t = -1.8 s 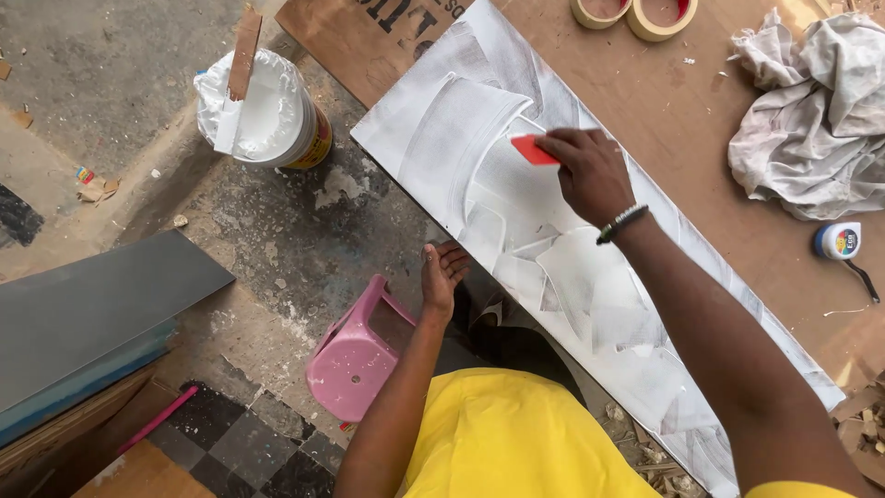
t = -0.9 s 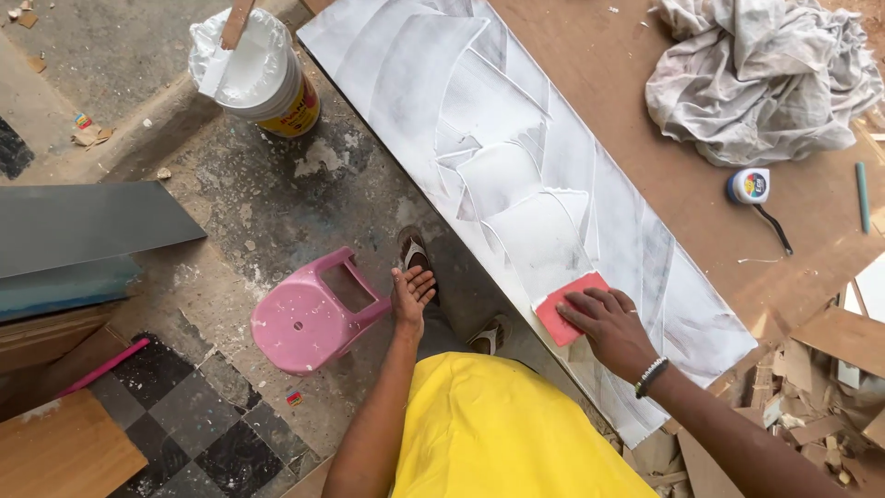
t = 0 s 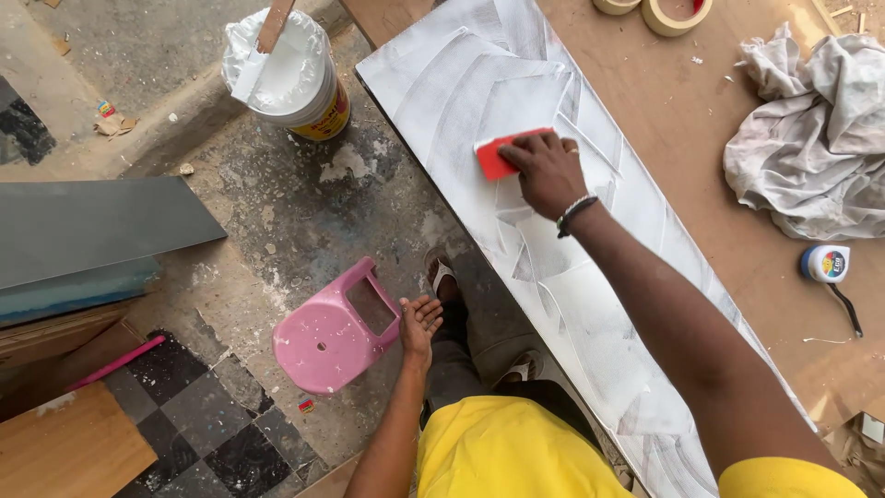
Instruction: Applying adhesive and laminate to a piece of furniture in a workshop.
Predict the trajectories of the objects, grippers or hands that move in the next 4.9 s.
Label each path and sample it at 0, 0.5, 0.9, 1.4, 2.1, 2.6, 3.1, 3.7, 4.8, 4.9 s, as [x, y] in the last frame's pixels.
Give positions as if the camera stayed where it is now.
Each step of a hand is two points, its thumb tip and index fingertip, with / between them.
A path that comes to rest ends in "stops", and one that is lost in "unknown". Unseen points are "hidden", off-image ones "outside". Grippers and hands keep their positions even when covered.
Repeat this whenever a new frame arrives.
red plastic glue spreader: [509, 154] [666, 408] [674, 388] [554, 145] [718, 490] [718, 492] [569, 172] outside outside outside
left hand: [404, 300]/[429, 297] [472, 354]/[491, 346] [509, 339]/[530, 337] [470, 363]/[490, 359] [550, 455]/[565, 436] [566, 423]/[586, 425] [571, 433]/[600, 426] [591, 497]/[623, 465] outside/[600, 482] outside/[593, 487]
right hand: [525, 170]/[504, 152] [675, 435]/[650, 408] [695, 410]/[672, 381] [565, 162]/[543, 146] outside/[705, 495] outside/[721, 484] [605, 179]/[573, 168] outside outside outside

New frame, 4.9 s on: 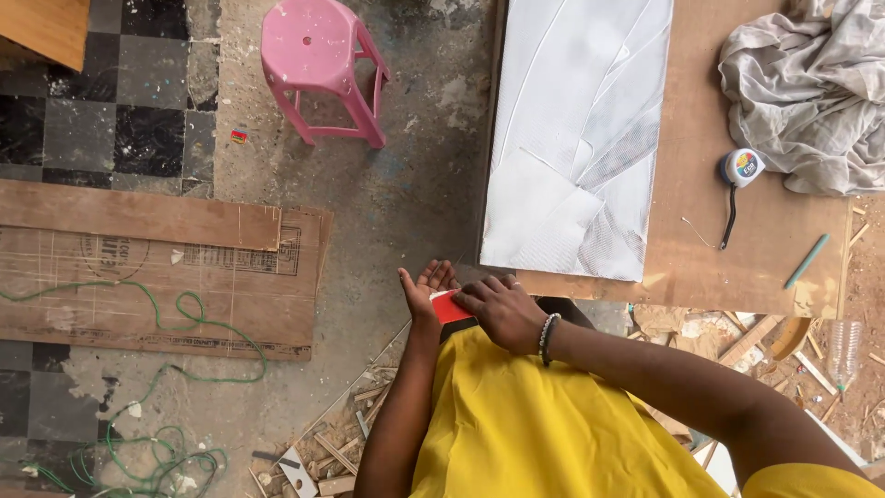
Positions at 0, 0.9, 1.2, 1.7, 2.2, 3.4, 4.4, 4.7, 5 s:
red plastic glue spreader: [452, 306] [617, 201] [600, 150] [619, 139] [685, 236] [635, 31] [569, 125] [608, 292] [551, 169]
left hand: [399, 268]/[436, 260] [507, 323]/[528, 304] [566, 318]/[574, 300] [557, 287]/[562, 277] [577, 279]/[566, 270] [577, 273]/[571, 270] [512, 323]/[523, 310] [433, 342]/[449, 334] [353, 327]/[376, 320]
right hand: [485, 289]/[464, 260] [639, 198]/[615, 197] [623, 150]/[601, 147] [643, 142]/[620, 141] [707, 218]/[681, 219] [659, 38]/[637, 31] [594, 138]/[573, 120] [638, 294]/[601, 279] [575, 203]/[549, 176]

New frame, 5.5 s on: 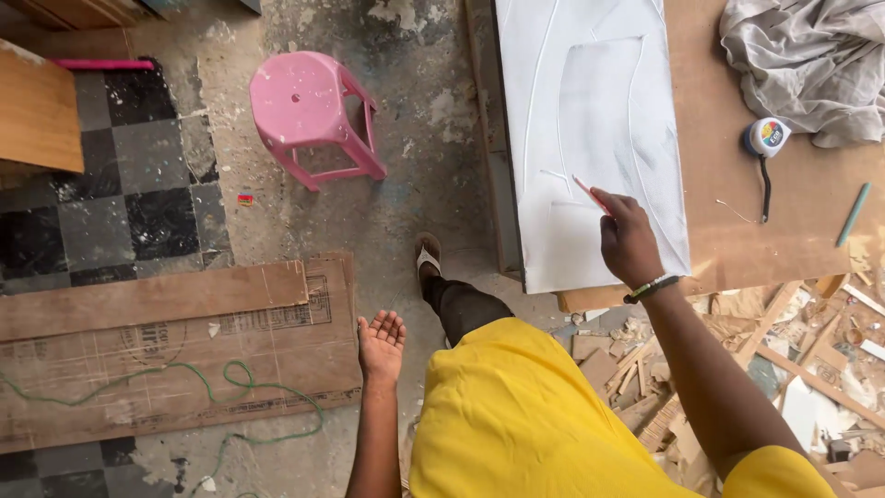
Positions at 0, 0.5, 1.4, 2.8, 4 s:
red plastic glue spreader: [590, 195] [525, 97] [586, 105] [588, 117] outside
left hand: [357, 318]/[381, 314] [293, 238]/[319, 239] [354, 15]/[373, 38] outside outside
right hand: [604, 221]/[593, 193] [529, 112]/[533, 99] [582, 110]/[593, 108] [569, 100]/[574, 120] outside

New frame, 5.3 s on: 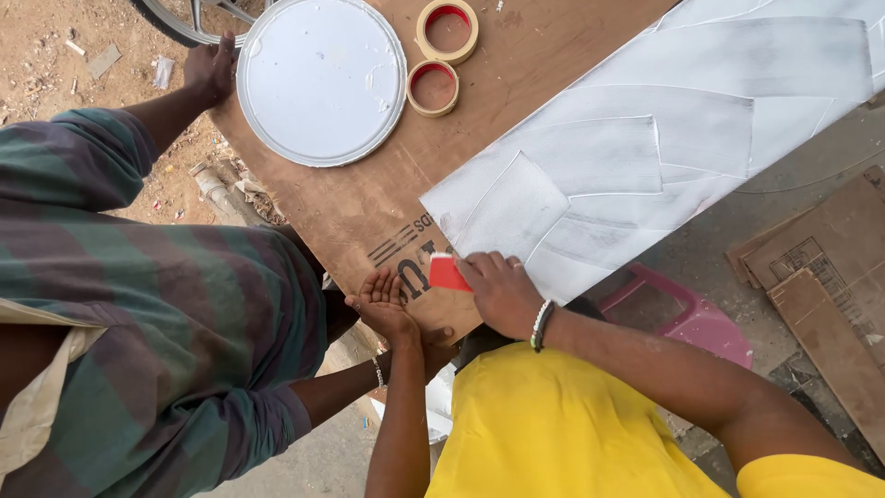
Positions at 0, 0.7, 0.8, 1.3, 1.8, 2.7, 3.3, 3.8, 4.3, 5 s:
red plastic glue spreader: [451, 273] [655, 166] [620, 243] [752, 198] [850, 160] outside outside outside hidden hidden
left hand: [343, 304]/[376, 276] [347, 305]/[376, 278] [358, 307]/[382, 281] [694, 221]/[694, 217] [767, 195]/[763, 194] [697, 159]/[690, 155] [772, 337]/[759, 333] [822, 227]/[792, 231] [827, 265]/[799, 275] outside
right hand: [483, 293]/[464, 258] [668, 201]/[664, 165] [651, 257]/[633, 227] [782, 203]/[764, 181] outside/[878, 140] outside outside outside outside [766, 265]/[751, 278]

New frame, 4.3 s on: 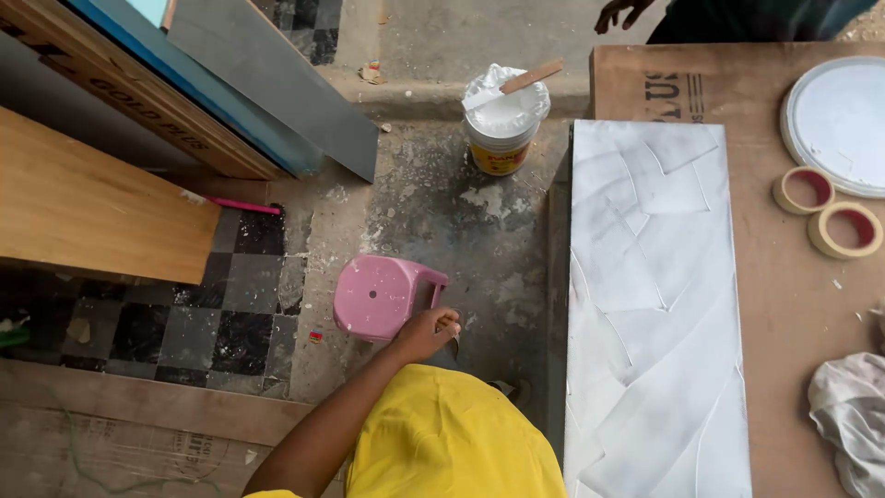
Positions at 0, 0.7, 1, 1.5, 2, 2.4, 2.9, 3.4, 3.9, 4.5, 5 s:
dark grey laminate sheet: [270, 76] [270, 76] [270, 76] [256, 55] [328, 55] [400, 63] [459, 49] [517, 80] [526, 141] [488, 175] [465, 297]
left hand: [456, 329]/[454, 318] [304, 179]/[303, 180] [239, 77]/[233, 83] [193, 29]/[184, 38] outside outside [210, 90]/[181, 67] [199, 121]/[159, 58] [386, 278]/[385, 191] [357, 346]/[360, 239] [352, 442]/[303, 327]
right hand: [801, 447]/[799, 428] [507, 272]/[501, 263] [441, 135]/[436, 132] [371, 89]/[371, 98] [319, 52]/[328, 15] [385, 98]/[381, 88] [431, 92]/[430, 88] [447, 138]/[449, 120] [418, 213]/[423, 199] [406, 307]/[406, 288] [437, 443]/[435, 421]

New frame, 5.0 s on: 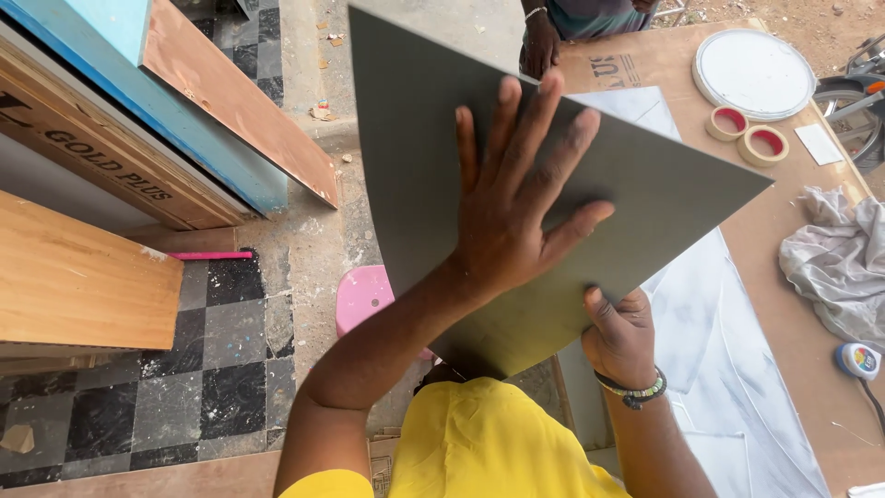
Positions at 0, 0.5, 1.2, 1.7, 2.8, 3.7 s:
dark grey laminate sheet: [532, 228] [543, 324] [482, 254] [501, 214] [472, 330] [457, 351]
left hand: [614, 215]/[584, 118] [708, 269]/[708, 218] [520, 198]/[502, 152] [455, 194]/[443, 142] [486, 306]/[482, 281] [467, 385]/[472, 399]
right hand: [595, 294]/[588, 277] [610, 370]/[605, 351] [497, 466]/[472, 401] [448, 245]/[454, 209] [506, 390]/[516, 381] [474, 418]/[475, 395]

